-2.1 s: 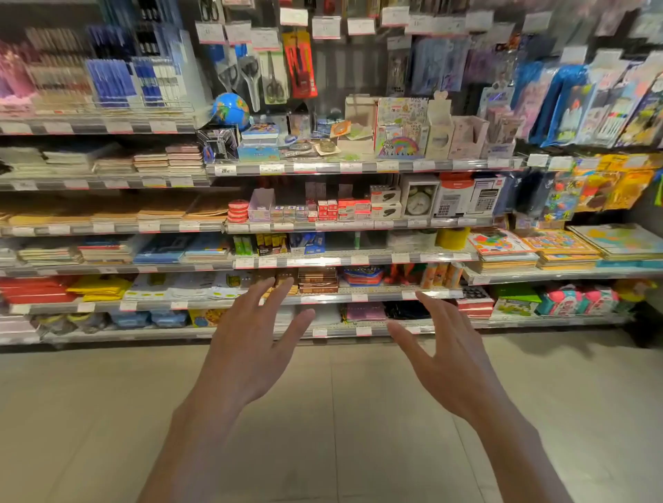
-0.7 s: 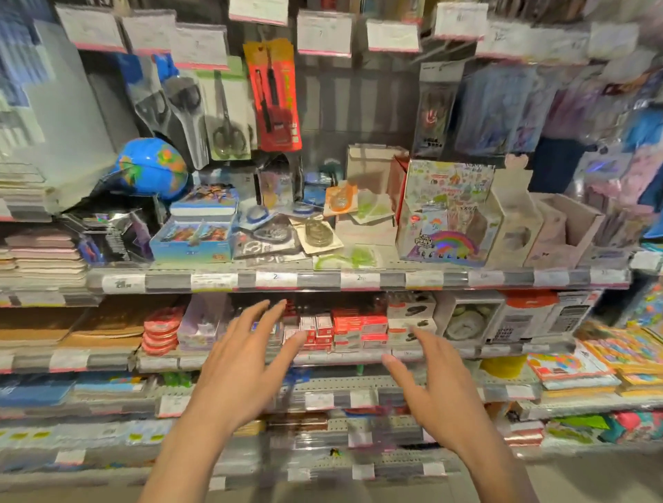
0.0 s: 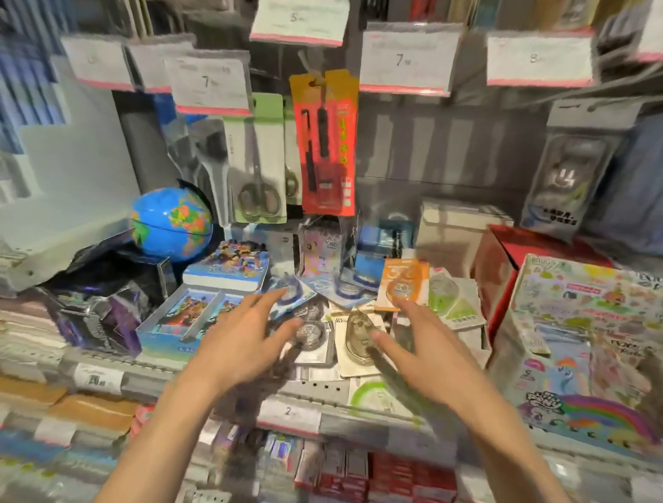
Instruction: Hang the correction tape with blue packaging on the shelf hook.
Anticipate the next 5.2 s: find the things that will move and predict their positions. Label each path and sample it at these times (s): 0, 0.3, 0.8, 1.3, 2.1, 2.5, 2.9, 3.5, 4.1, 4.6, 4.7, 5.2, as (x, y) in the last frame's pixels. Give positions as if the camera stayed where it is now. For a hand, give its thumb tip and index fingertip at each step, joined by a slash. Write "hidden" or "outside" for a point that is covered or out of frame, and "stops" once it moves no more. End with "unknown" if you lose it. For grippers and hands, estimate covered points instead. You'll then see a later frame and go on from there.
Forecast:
blue correction tape pack: (289, 296) (291, 291) (294, 295) (318, 277) (365, 276) (476, 237) (632, 211) outside (642, 147) (613, 160) (609, 161) (553, 156)
left hand: (300, 317)/(283, 284) (278, 285)/(276, 264) (288, 296)/(284, 280) (295, 278)/(295, 259) (343, 272)/(334, 242) (454, 235)/(442, 197) (602, 201)/(587, 153) (628, 71)/(653, 32) outside/(662, 7) (590, 149)/(599, 127) (583, 170)/(590, 151) (543, 167)/(532, 139)
right hand: (372, 330)/(391, 294) (318, 284)/(328, 274) (316, 292)/(310, 281) (347, 291)/(344, 269) (365, 275)/(382, 248) (485, 269)/(512, 213) (639, 252)/outside outside (654, 195)/outside (624, 204)/outside (628, 200)/outside (589, 179)/(620, 137)

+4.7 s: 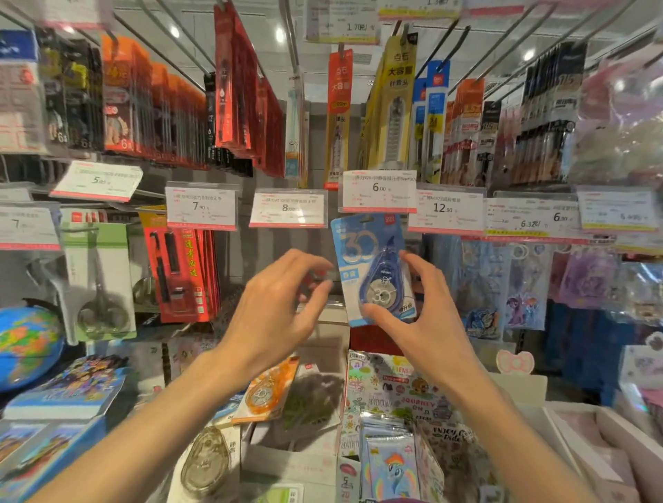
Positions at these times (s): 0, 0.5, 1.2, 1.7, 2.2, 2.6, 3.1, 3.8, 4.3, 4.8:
blue correction tape pack: (373, 270) (361, 261) (351, 260) stops
blue correction tape pack: (199, 400) (199, 400) (199, 400) (199, 400) (186, 395) (194, 390) (191, 392) (127, 382) (211, 371) (358, 325)
left hand: (327, 283)/(331, 268) (340, 274)/(334, 252) (324, 292)/(316, 299) (176, 363)/(185, 331) (165, 402)/(180, 377) (183, 397)/(181, 372) (175, 390)/(174, 365) (101, 384)/(106, 352) (184, 376)/(182, 342) (325, 325)/(317, 286)
right hand: (367, 304)/(399, 251) (367, 284)/(385, 250) (359, 297)/(377, 274) (260, 355)/(276, 327) (193, 407)/(203, 379) (198, 402)/(209, 380) (196, 394)/(209, 371) (108, 402)/(135, 360) (195, 398)/(222, 344) (354, 363)/(376, 302)

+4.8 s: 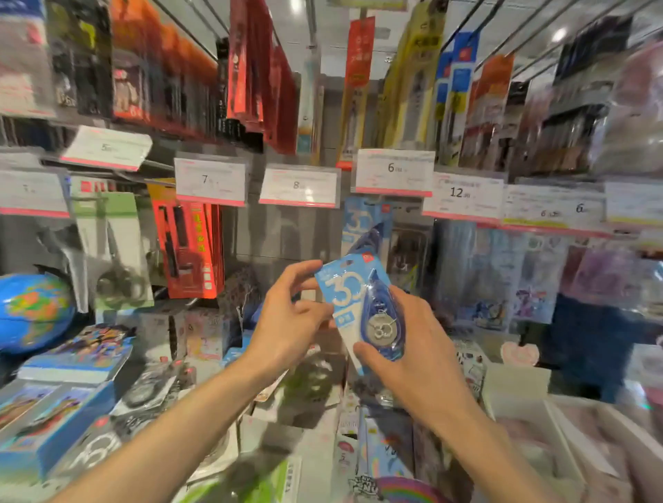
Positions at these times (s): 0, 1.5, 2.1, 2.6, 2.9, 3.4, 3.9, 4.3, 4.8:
blue correction tape pack: (363, 309) (390, 254) (378, 252) (369, 246) (366, 245) (351, 241) stops
blue correction tape pack: (239, 355) (239, 355) (239, 355) (239, 355) (239, 355) (239, 355) (230, 366) (251, 369) (235, 357)
left hand: (330, 307)/(324, 268) (335, 194)/(347, 172) (360, 274)/(359, 226) (345, 269)/(348, 224) (334, 279)/(340, 242) (222, 321)/(229, 306) (213, 370)/(217, 354) (225, 364)/(223, 349) (207, 360)/(215, 345)
right hand: (357, 346)/(382, 287) (385, 286)/(420, 232) (388, 282)/(406, 237) (372, 274)/(393, 238) (369, 285)/(386, 257) (307, 330)/(319, 307) (224, 376)/(237, 365) (250, 372)/(261, 361) (227, 375)/(241, 357)

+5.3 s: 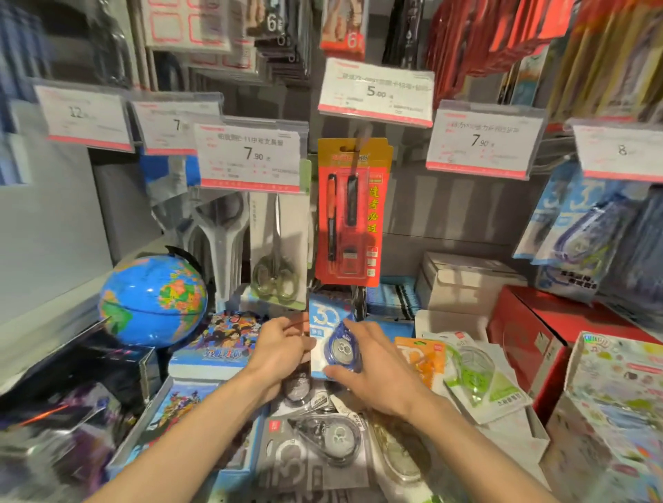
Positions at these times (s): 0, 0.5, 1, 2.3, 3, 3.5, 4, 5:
blue correction tape pack: (334, 338) (407, 339) (654, 315) outside outside outside outside (601, 223)
left hand: (313, 345)/(312, 327) (387, 354)/(379, 325) (611, 329)/(597, 287) outside outside outside (641, 252)/(644, 201) (533, 310)/(540, 279)
right hand: (325, 367)/(345, 316) (415, 378)/(418, 313) outside outside outside outside outside (617, 333)/(605, 291)

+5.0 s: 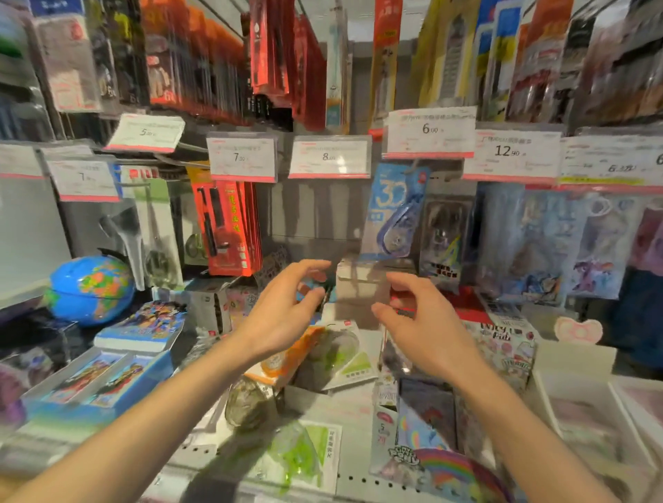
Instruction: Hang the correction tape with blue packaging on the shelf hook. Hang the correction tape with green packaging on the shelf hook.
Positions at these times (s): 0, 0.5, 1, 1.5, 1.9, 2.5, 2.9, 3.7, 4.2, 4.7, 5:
green correction tape pack: (285, 453) (285, 453) (277, 447) (293, 411) (327, 351) (243, 302) (179, 277) (287, 239) (272, 212) (266, 224) (270, 222)
price tag marked 7.90: (241, 158) (241, 158) (241, 158) (241, 158) (241, 158) (241, 158) (241, 158) (233, 146) (233, 131) (244, 156) (244, 156)
left hand: (321, 285)/(332, 260) (263, 417)/(278, 400) (253, 433)/(276, 403) (264, 398)/(272, 389) (299, 356)/(302, 358) (200, 273)/(214, 271) (140, 232)/(152, 235) (201, 203)/(207, 160) (212, 199)/(198, 130) (233, 219)/(225, 172) (253, 229)/(256, 205)
right hand: (374, 300)/(384, 269) (287, 424)/(301, 403) (278, 456)/(304, 438) (311, 423)/(319, 397) (333, 370)/(354, 336) (225, 316)/(266, 270) (173, 281)/(194, 274) (277, 243)/(300, 235) (259, 208)/(289, 203) (264, 214)/(282, 212) (257, 231)/(281, 184)

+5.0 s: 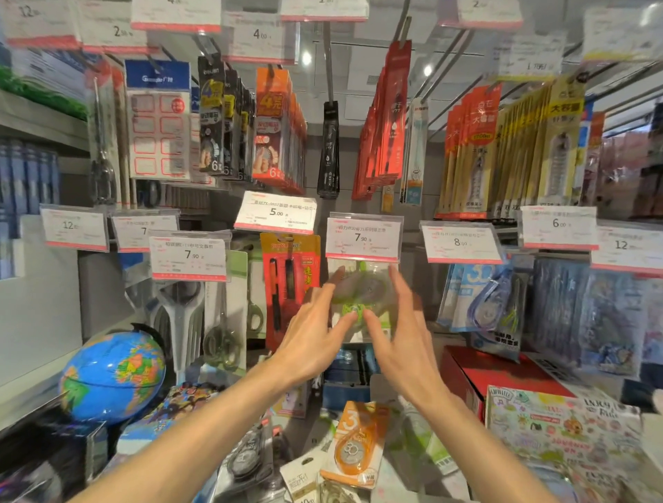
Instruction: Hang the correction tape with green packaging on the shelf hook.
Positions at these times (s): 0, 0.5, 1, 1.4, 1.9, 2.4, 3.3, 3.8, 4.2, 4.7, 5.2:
green correction tape pack: (363, 299) (358, 292) (355, 281) (355, 281) (355, 281) (355, 281) (355, 281) hidden hidden hidden hidden
green correction tape pack: (425, 441) (425, 441) (409, 443) (400, 434) (367, 398) (312, 411) (453, 345) (433, 320) (403, 301) (389, 306) (385, 298)
price tag marked 7.90: (364, 238) (364, 238) (364, 238) (364, 238) (364, 238) (364, 238) (364, 238) (365, 222) (365, 224) (360, 236) (360, 236)
left hand: (358, 309)/(349, 281) (351, 316)/(342, 286) (362, 434)/(358, 404) (362, 446)/(350, 425) (334, 411)/(331, 402) (307, 399)/(305, 391) (359, 304)/(344, 283) (335, 278)/(334, 227) (330, 278)/(333, 229) (325, 301)/(327, 259) (341, 305)/(337, 271)
right hand: (365, 311)/(391, 263) (367, 313)/(383, 265) (395, 429)/(409, 400) (396, 437)/(410, 411) (373, 405)/(395, 377) (313, 422)/(343, 376) (428, 342)/(431, 321) (410, 302)/(417, 279) (391, 287)/(400, 264) (378, 291)/(386, 272) (373, 313)/(389, 266)

